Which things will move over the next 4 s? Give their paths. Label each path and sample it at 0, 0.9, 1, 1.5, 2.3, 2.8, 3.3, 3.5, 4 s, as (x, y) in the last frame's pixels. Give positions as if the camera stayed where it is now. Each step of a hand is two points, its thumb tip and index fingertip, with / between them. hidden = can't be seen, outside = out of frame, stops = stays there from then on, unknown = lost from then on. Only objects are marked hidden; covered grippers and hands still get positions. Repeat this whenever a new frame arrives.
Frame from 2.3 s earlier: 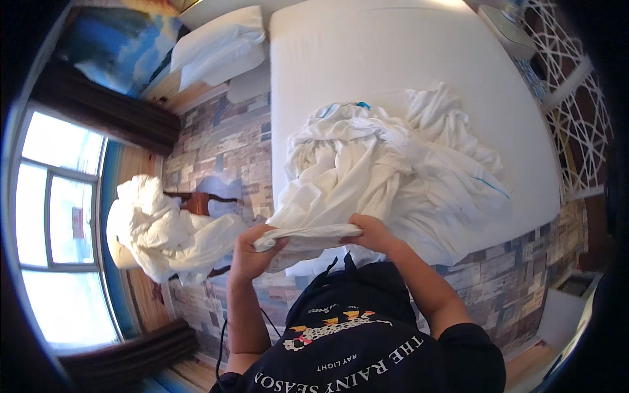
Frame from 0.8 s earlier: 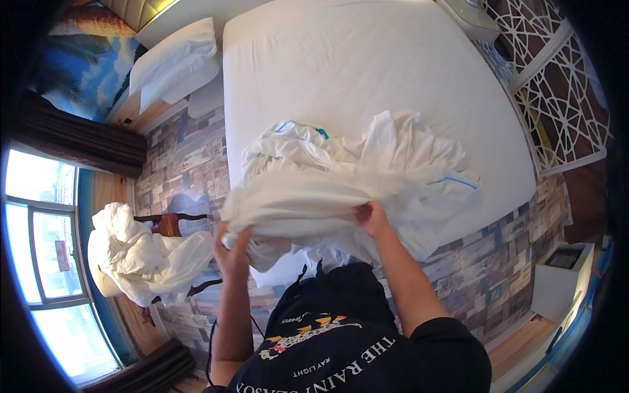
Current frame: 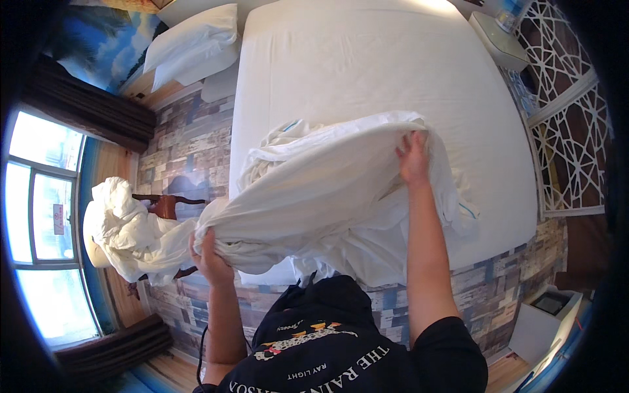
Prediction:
white duvet cover with blue trim: (334, 192) (330, 195) (325, 199) (333, 200) (321, 207) (319, 203) (323, 203) (327, 205) (332, 202)
left hand: (208, 231)/(204, 224) (258, 257)/(250, 243) (255, 254)/(248, 242) (257, 252)/(252, 242) (270, 249)/(266, 241) (268, 250)/(262, 241) (284, 255)/(276, 252) (302, 266)/(291, 253) (263, 258)/(259, 255)
right hand: (413, 137)/(407, 134) (353, 190)/(342, 186) (372, 196)/(360, 186) (356, 254)/(358, 250) (296, 278)/(297, 271) (317, 236)/(315, 228) (323, 236)/(325, 233) (303, 255)/(300, 251) (317, 236)/(319, 228)

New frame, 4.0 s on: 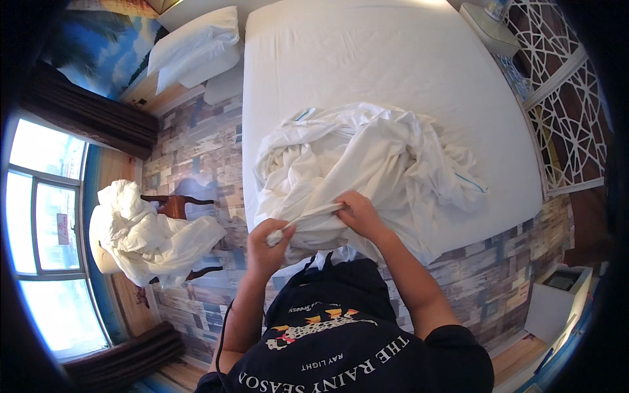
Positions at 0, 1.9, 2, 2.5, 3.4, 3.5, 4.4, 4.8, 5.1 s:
left hand: (293, 230)/(288, 228) (296, 221)/(296, 226) (285, 213)/(285, 217) (294, 217)/(299, 210) (272, 202)/(273, 201) (278, 205)/(280, 203) (289, 213)/(284, 209) (284, 219)/(279, 216) (285, 223)/(281, 221)
right hand: (341, 210)/(343, 202) (364, 190)/(369, 177) (373, 190)/(374, 183) (358, 220)/(356, 220) (416, 193)/(425, 183) (399, 199)/(414, 184) (325, 232)/(325, 225) (334, 209)/(334, 203) (325, 213)/(322, 209)

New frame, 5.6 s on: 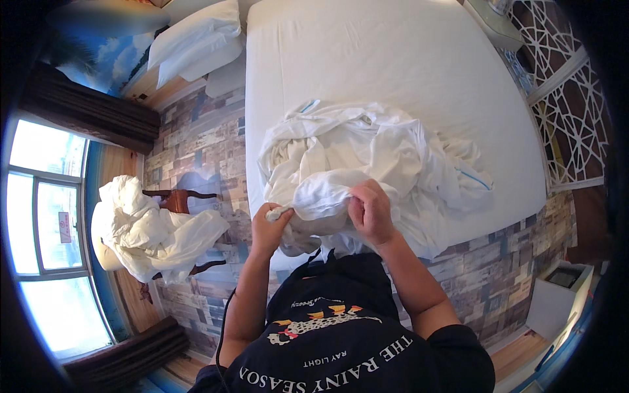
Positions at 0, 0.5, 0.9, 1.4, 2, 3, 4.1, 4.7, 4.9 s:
left hand: (290, 212)/(281, 212) (250, 200)/(243, 200) (317, 223)/(317, 207) (263, 201)/(265, 198) (220, 198)/(234, 186) (260, 196)/(271, 191) (245, 189)/(254, 191) (259, 190)/(264, 197) (259, 190)/(263, 196)
right hand: (354, 191)/(356, 182) (350, 195)/(348, 188) (315, 216)/(321, 210) (338, 225)/(340, 212) (355, 196)/(358, 176) (389, 188)/(394, 185) (390, 201)/(410, 181) (365, 204)/(372, 192) (378, 209)/(385, 199)

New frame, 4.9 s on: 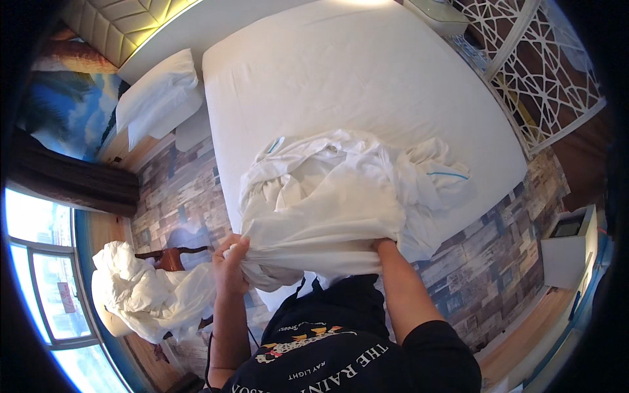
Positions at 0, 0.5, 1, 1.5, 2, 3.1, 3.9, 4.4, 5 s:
white duvet cover with blue trim: (336, 201) (336, 208) (354, 211) (347, 201) (374, 179) (386, 182) (378, 187) stops
left hand: (243, 240)/(248, 245) (300, 217)/(300, 224) (336, 228)/(338, 225) (227, 265)/(228, 231) (335, 198)/(332, 198) (404, 207)/(393, 208) (375, 196)/(378, 207) (392, 210)/(384, 213) (370, 219)/(373, 219)
right hand: (365, 228)/(369, 217) (414, 214)/(416, 199) (372, 224)/(367, 222) (417, 185)/(416, 186) (393, 138)/(388, 142) (397, 165)/(404, 178) (401, 206)/(405, 208) (405, 176)/(406, 183) (407, 167)/(402, 170)

